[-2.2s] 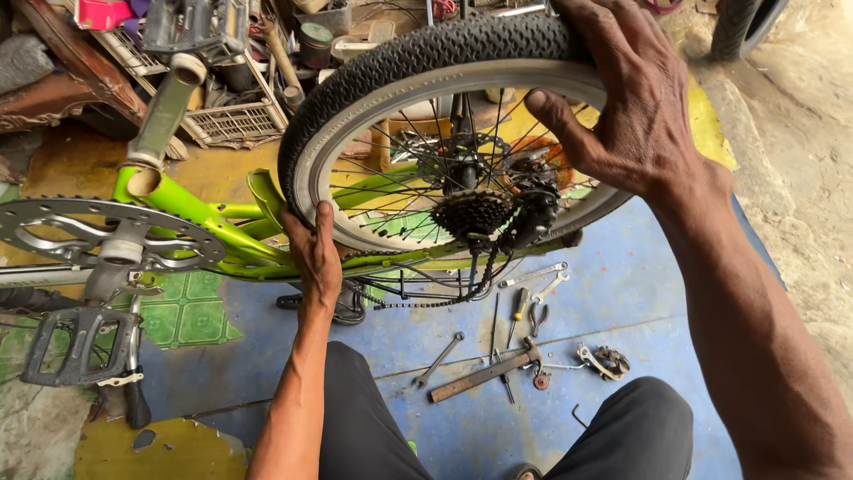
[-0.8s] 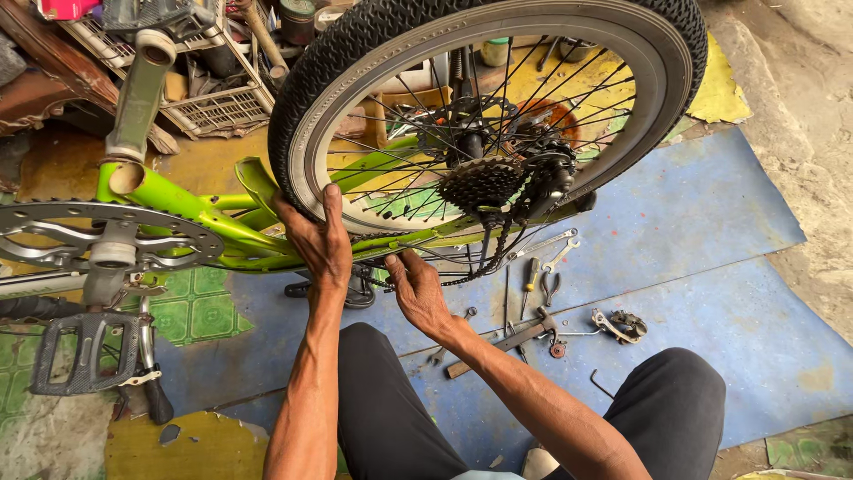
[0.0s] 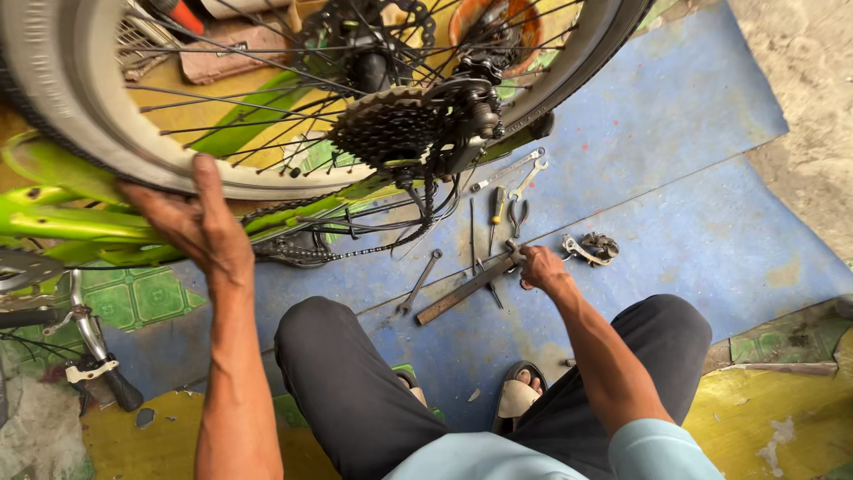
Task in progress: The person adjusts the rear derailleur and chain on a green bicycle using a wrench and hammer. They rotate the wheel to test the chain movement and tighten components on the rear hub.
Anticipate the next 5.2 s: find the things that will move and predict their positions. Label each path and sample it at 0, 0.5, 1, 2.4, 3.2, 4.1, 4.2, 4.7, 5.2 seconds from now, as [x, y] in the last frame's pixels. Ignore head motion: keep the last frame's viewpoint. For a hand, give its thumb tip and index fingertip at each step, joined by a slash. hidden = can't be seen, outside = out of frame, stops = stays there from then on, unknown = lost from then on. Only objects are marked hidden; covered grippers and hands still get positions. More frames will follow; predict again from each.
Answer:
dark open-end wrench: [420, 281] [420, 281] [427, 276] [472, 174] [497, 189] [438, 212] [460, 197] [478, 179] [480, 173]
bicycle rear wheel: [360, 47] [362, 28] [383, 29] [374, 32] [369, 32] [373, 30] stops
left hand: [204, 162]/[125, 155] [219, 165]/[122, 149] [222, 159]/[147, 153] [213, 149]/[152, 152] stops
right hand: [524, 259]/[517, 253] [440, 272]/[420, 256] [440, 270]/[444, 270] [457, 184]/[464, 177] [434, 185]/[449, 175] [432, 218]/[434, 235] [463, 206]/[474, 212] [473, 184]/[477, 183] [475, 180]/[481, 178]

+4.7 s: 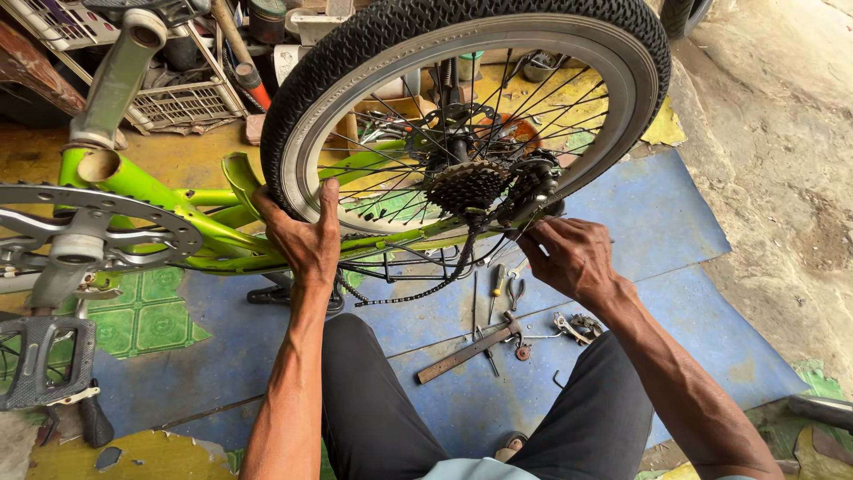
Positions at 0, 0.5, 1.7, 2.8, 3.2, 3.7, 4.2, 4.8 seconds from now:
dark open-end wrench: [520, 233] [520, 230] [514, 235] [521, 233] [484, 251] [511, 246] [512, 239] [508, 246]
right hand: [519, 235]/[524, 233] [520, 233]/[524, 232] [519, 240]/[528, 243] [526, 238]/[540, 244] [486, 252]/[492, 276] [516, 247]/[522, 255] [512, 241]/[525, 259] [513, 249]/[523, 259]

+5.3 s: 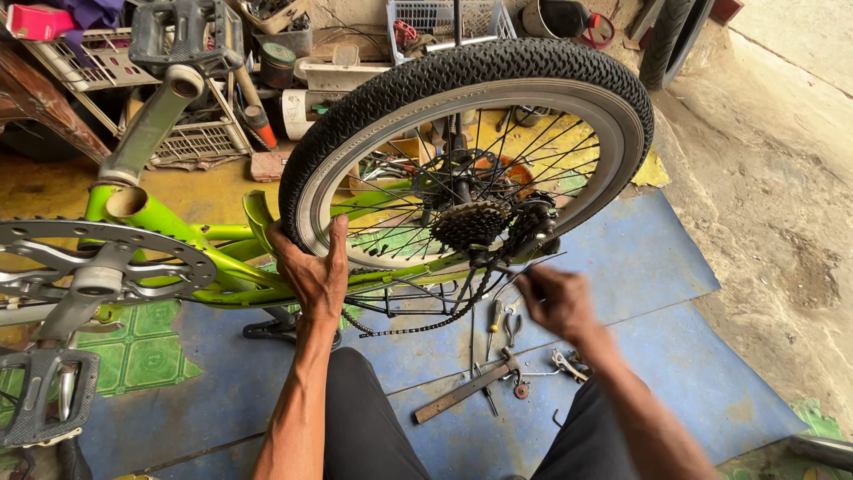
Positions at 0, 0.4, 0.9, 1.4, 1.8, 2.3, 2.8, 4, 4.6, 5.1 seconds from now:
dark open-end wrench: [510, 273] [493, 289] [522, 269] [500, 291] [520, 266] [492, 279] [516, 268] [519, 268] [458, 327] [491, 313]
right hand: [512, 276]/[525, 290] [502, 294]/[507, 312] [527, 275]/[540, 287] [504, 292]/[506, 309] [528, 272]/[543, 281] [493, 281]/[503, 304] [523, 272]/[531, 278] [522, 267]/[528, 276] [461, 336]/[461, 352] [499, 316]/[517, 329]

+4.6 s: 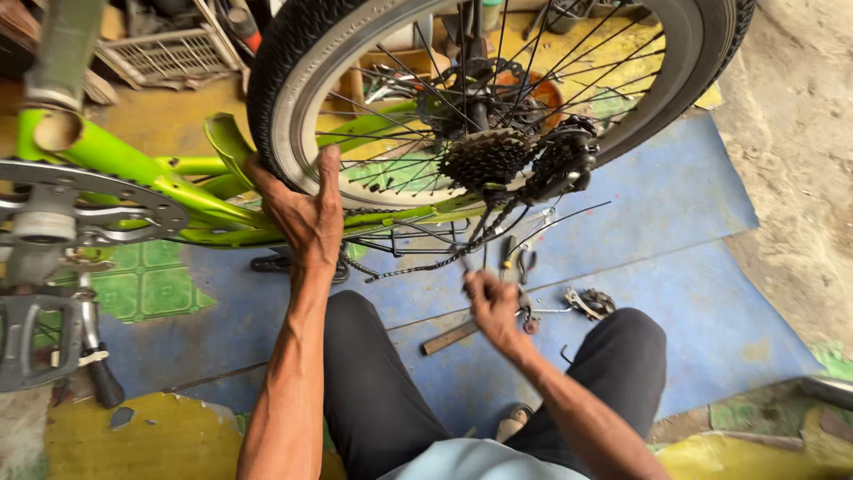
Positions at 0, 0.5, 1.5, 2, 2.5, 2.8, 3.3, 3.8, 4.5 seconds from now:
dark open-end wrench: [468, 267] [504, 257] [534, 212] [532, 212] [521, 217] [503, 218] [530, 216] [522, 217] [532, 216]
right hand: [471, 277]/[471, 292] [513, 261]/[532, 275] [547, 217]/[564, 232] [537, 212]/[550, 223] [525, 216]/[534, 244] [504, 224]/[514, 250] [537, 219]/[548, 243] [525, 218]/[540, 247] [544, 218]/[552, 236]

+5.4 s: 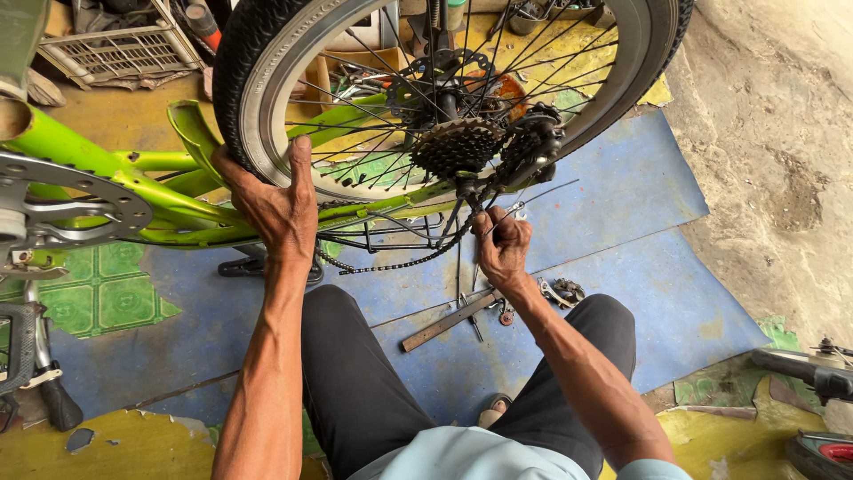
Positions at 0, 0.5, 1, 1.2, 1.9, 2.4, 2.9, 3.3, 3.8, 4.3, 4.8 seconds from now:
dark open-end wrench: [478, 209] [504, 202] [495, 204] [481, 211] [504, 202] [495, 206] [481, 218] [508, 204] stops
right hand: [478, 213]/[489, 237] [512, 205]/[521, 219] [502, 207]/[516, 226] [486, 210]/[491, 238] [510, 206]/[526, 226] [499, 207]/[520, 233] [486, 218]/[495, 247] [517, 206]/[525, 218] [516, 198]/[525, 207] [519, 204]/[538, 216] [519, 203]/[536, 218]

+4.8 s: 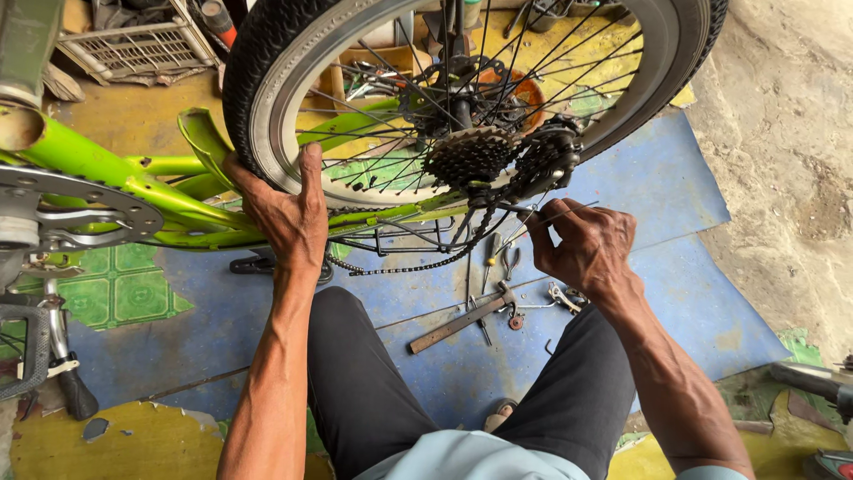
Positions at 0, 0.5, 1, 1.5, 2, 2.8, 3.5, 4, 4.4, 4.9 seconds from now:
dark open-end wrench: [522, 211] [496, 219] [507, 217] [515, 211] [502, 219] [520, 225] [516, 221] [513, 223] [520, 207] [502, 218]
left hand: [314, 151]/[241, 142] [314, 149]/[240, 141] [313, 147]/[239, 141] [314, 148]/[241, 142] [311, 148]/[236, 140] [274, 159]/[240, 133] stops
right hand: [533, 214]/[550, 230] [498, 222]/[503, 244] [515, 220]/[528, 246] [521, 211]/[537, 227] [509, 227]/[520, 250] [525, 232]/[540, 258] [524, 222]/[549, 246] [522, 226]/[545, 246] [533, 210]/[528, 202] [505, 217]/[510, 245]

